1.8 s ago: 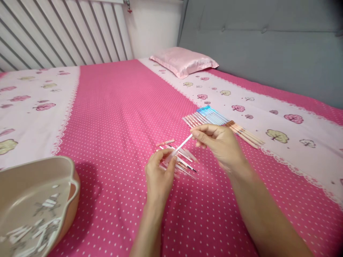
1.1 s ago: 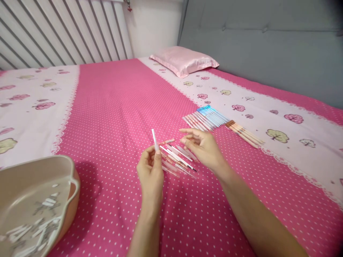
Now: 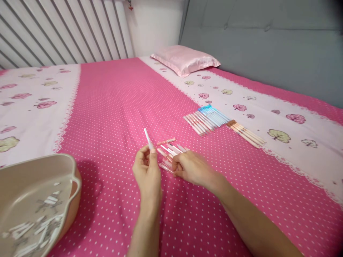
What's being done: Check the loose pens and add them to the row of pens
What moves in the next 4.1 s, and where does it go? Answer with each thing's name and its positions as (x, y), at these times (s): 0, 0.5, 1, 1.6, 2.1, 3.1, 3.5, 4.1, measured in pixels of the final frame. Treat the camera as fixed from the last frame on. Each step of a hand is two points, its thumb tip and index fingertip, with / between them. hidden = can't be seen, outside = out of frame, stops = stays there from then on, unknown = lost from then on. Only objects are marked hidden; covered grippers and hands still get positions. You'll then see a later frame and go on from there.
pink pen with white refill: (150, 141) (150, 141) (155, 141) (181, 151) (182, 150) (181, 149) stops
pink patterned pen barrel: hidden hidden (183, 137) (195, 124) (193, 124) (185, 131) stops
left hand: (155, 147)/(153, 145) (156, 148)/(153, 145) (161, 149)/(159, 146) (183, 158)/(184, 158) (184, 159)/(184, 159) (184, 157)/(184, 156) stops
right hand: (176, 173)/(177, 173) (175, 175)/(175, 176) (185, 149)/(184, 145) (192, 132)/(199, 111) (190, 133)/(197, 111) (183, 141)/(185, 117) (183, 142)/(184, 117) (181, 143)/(183, 117)

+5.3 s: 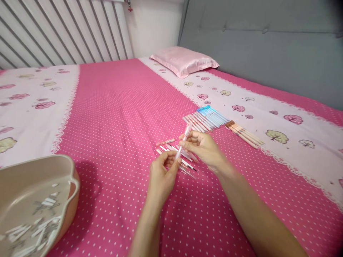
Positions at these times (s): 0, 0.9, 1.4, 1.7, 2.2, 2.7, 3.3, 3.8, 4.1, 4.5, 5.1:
left hand: (182, 159)/(181, 156) (183, 157)/(188, 158) (184, 157)/(190, 160) (185, 157)/(191, 159) (185, 159)/(186, 156) (183, 157)/(189, 162) (186, 158)/(188, 157) stops
right hand: (179, 145)/(182, 141) (185, 145)/(178, 131) (184, 145)/(179, 140) (184, 145)/(181, 140) (181, 145)/(180, 141) (184, 145)/(177, 134) (182, 147)/(185, 143) (184, 145)/(179, 134) stops

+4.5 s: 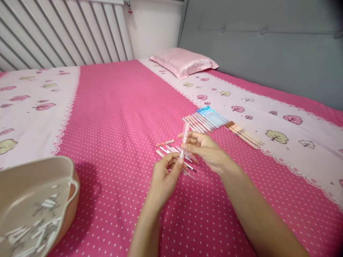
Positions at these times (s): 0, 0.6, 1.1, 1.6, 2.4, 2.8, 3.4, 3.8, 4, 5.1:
pink patterned pen barrel: (186, 133) (185, 133) (187, 134) (185, 133) (184, 133) (186, 134) (183, 134) (184, 135) (182, 137) (180, 138)
left hand: (186, 159)/(186, 157) (185, 158)/(187, 157) (186, 159)/(187, 158) (185, 158)/(187, 158) (184, 158)/(187, 157) (185, 159)/(186, 157) (184, 158)/(186, 158) (185, 160)/(185, 160) (185, 161)/(182, 161) (184, 162)/(177, 164)
right hand: (179, 148)/(181, 138) (183, 145)/(180, 136) (180, 144)/(179, 137) (183, 145)/(180, 135) (183, 146)/(178, 136) (178, 146)/(178, 138) (180, 147)/(176, 137) (178, 149)/(180, 141) (177, 150)/(179, 143) (175, 151)/(175, 144)

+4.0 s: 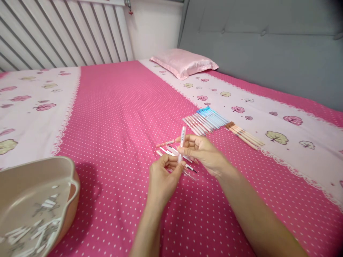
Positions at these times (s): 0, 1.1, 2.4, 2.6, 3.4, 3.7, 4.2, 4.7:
pink pen with white refill: (181, 153) (178, 154) (156, 144) (155, 144) (189, 126) stops
pink patterned pen barrel: (183, 137) (180, 139) (167, 153) (167, 153) (194, 132) stops
left hand: (185, 162)/(183, 162) (184, 162)/(177, 164) (168, 151)/(169, 146) (166, 150)/(168, 147) (172, 153)/(170, 149) stops
right hand: (177, 151)/(179, 143) (175, 151)/(175, 144) (171, 161)/(173, 155) (172, 161)/(170, 159) (197, 138)/(197, 136) (196, 138)/(196, 136) (196, 137)/(197, 138) (197, 138)/(197, 139)

